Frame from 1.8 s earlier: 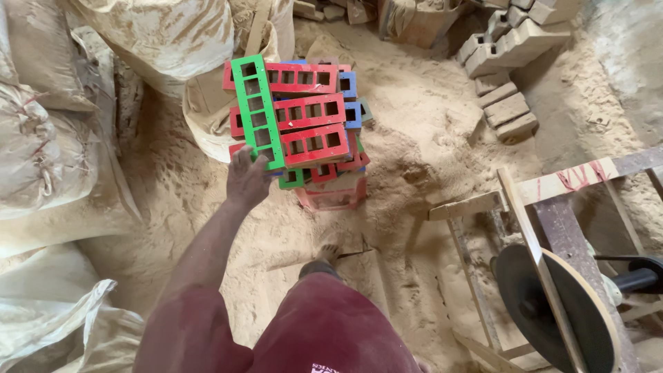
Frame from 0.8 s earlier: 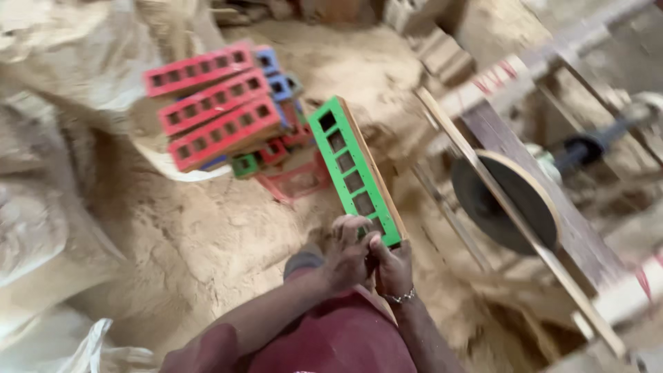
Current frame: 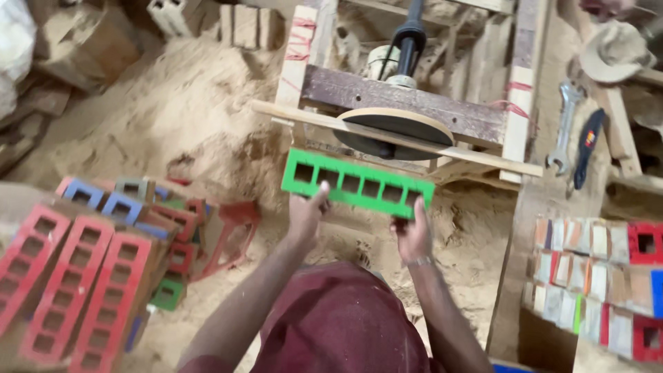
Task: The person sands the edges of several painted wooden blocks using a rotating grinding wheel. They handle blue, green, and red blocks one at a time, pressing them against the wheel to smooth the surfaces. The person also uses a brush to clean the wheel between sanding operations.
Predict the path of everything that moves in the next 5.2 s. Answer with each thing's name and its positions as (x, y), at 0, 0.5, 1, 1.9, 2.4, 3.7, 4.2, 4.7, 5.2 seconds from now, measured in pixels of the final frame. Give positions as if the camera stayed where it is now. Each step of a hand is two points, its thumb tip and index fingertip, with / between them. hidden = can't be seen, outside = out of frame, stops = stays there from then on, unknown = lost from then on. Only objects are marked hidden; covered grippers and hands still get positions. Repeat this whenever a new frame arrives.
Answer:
green six-hole wooden block: (357, 184) (331, 121) (454, 153) (428, 227) (374, 187) (454, 141) (421, 204) (401, 205) (395, 181)
left hand: (326, 187)/(321, 190) (303, 124)/(306, 126) (428, 150)/(405, 164) (377, 240)/(354, 201) (341, 192)/(345, 191) (432, 144)/(431, 149) (370, 217)/(347, 192) (397, 185)/(397, 184) (394, 149)/(394, 159)
right hand: (421, 202)/(406, 205) (397, 127)/(379, 143) (524, 161)/(501, 173) (488, 259)/(501, 229) (448, 204)/(428, 192) (530, 147)/(504, 159) (459, 226)/(475, 205) (419, 182)/(408, 177) (413, 150)/(400, 159)

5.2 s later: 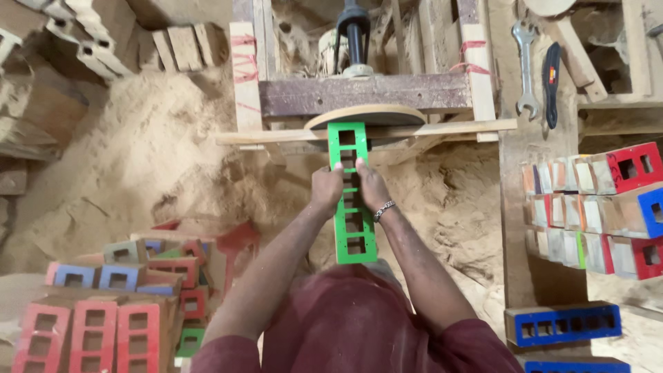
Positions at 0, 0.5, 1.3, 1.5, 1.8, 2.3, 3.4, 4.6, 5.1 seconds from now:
green six-hole wooden block: (351, 193) (403, 200) (310, 199) (297, 161) (272, 140) (361, 149) (350, 226) (401, 185) (374, 224)
left hand: (342, 161)/(345, 170) (395, 173)/(388, 182) (281, 204)/(283, 198) (271, 167)/(269, 163) (249, 146)/(250, 145) (338, 155)/(325, 165) (344, 226)/(347, 211) (394, 161)/(392, 167) (348, 208)/(352, 201)
right hand: (361, 158)/(353, 167) (417, 171)/(400, 178) (377, 207)/(377, 196) (368, 161)/(349, 178) (338, 137)/(329, 153) (430, 143)/(414, 148) (362, 204)/(354, 199) (417, 152)/(402, 162) (375, 208)/(384, 195)

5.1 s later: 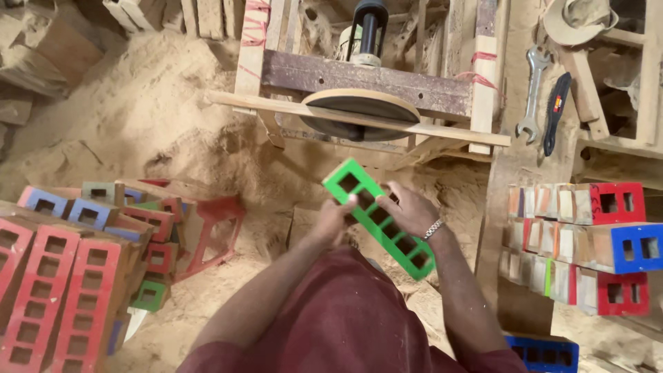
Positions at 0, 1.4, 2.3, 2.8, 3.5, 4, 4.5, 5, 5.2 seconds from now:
green six-hole wooden block: (379, 219) (365, 208) (389, 154) (351, 206) (310, 220) (310, 194) (269, 191) (359, 173) (374, 150)
left hand: (355, 198)/(359, 192) (342, 185)/(346, 173) (352, 135)/(361, 142) (347, 177)/(348, 156) (256, 252)/(273, 251) (269, 229)/(287, 231) (211, 188)/(214, 181) (324, 156)/(330, 151) (338, 133)/(346, 136)
right hand: (383, 202)/(392, 191) (417, 241)/(399, 230) (442, 161)/(453, 159) (371, 238)/(373, 231) (356, 182)/(346, 182) (346, 143)/(352, 158) (324, 195)/(321, 191) (408, 186)/(400, 187) (422, 154)/(415, 158)

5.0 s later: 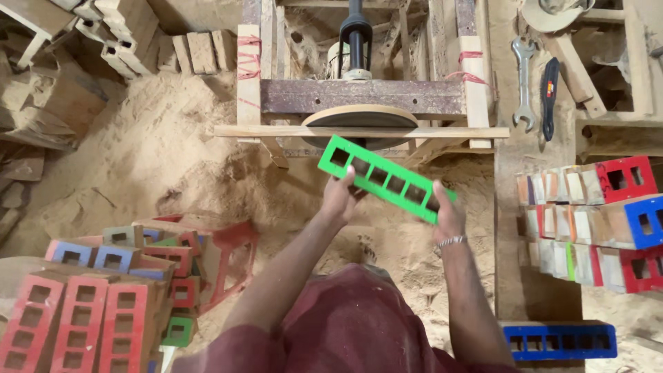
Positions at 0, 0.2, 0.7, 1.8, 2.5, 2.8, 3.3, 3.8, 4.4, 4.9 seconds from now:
green six-hole wooden block: (386, 180) (396, 158) (378, 198) (342, 220) (311, 202) (365, 237) (373, 225) (336, 138) (381, 134) (408, 136)
left hand: (351, 168)/(355, 162) (360, 145)/(368, 147) (356, 161)/(364, 167) (313, 260)/(325, 256) (262, 219)/(258, 211) (315, 279)/(322, 271) (329, 248)/(331, 239) (296, 132)/(300, 136) (349, 128)/(354, 132) (375, 132)/(375, 140)
right hand: (438, 186)/(429, 188) (447, 153)/(440, 159) (424, 216)/(403, 218) (370, 164)/(369, 177) (370, 183)/(359, 181) (443, 234)/(421, 214) (452, 229)/(428, 223) (396, 131)/(388, 137) (448, 129)/(431, 138) (489, 134)/(454, 140)

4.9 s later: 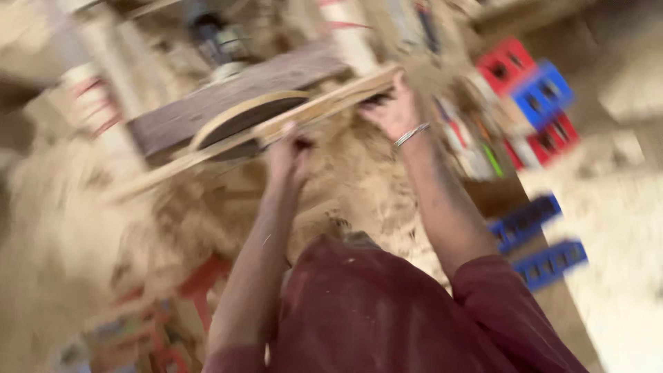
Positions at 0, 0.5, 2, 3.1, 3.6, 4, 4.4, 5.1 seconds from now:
green six-hole wooden block: (329, 105) (460, 303) (533, 349) stops
red six-hole wooden block: hidden hidden hidden outside (248, 327) (298, 289) (263, 207) (273, 160)
left hand: (289, 122)/(294, 130) (348, 271)/(351, 259) (351, 324)/(347, 302) outside (232, 351)/(236, 350) (261, 325)/(262, 321) (227, 238)/(220, 237) (242, 180)/(249, 187)
right hand: (403, 71)/(376, 88) (458, 339)/(439, 325) (395, 344)/(404, 335) (338, 304)/(339, 289) outside/(281, 337) (350, 306)/(332, 283) (321, 194)/(309, 200) (321, 132)/(321, 153)

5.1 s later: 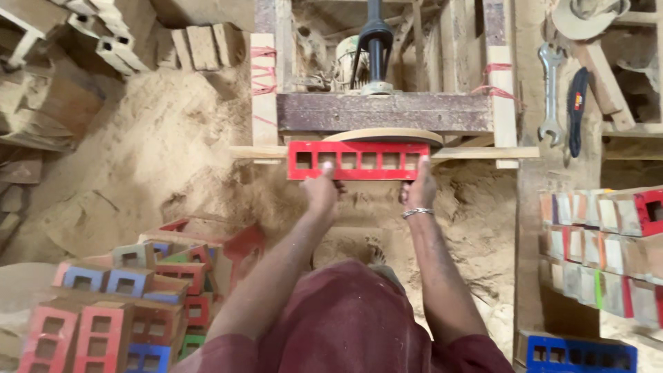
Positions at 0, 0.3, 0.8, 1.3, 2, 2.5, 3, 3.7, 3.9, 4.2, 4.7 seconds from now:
red six-hole wooden block: (358, 161) (432, 163) (453, 208) (382, 259) (370, 228) (386, 217) (431, 222) (340, 222) (328, 184) (296, 159) (359, 160)
left hand: (329, 164)/(330, 173) (404, 166)/(379, 183) (405, 215)/(400, 199) (345, 266)/(322, 251) (360, 196)/(374, 201) (378, 185)/(382, 188) (426, 189)/(421, 194) (299, 223)/(288, 210) (286, 188)/(277, 183) (257, 164)/(259, 159) (322, 164)/(316, 161)
right hand: (426, 158)/(413, 176) (504, 162)/(484, 174) (535, 225)/(505, 203) (410, 275)/(428, 249) (386, 191)/(369, 191) (399, 179)/(383, 185) (447, 182)/(432, 190) (404, 234)/(407, 225) (400, 187)/(381, 198) (360, 156)/(348, 171) (430, 155)/(413, 173)

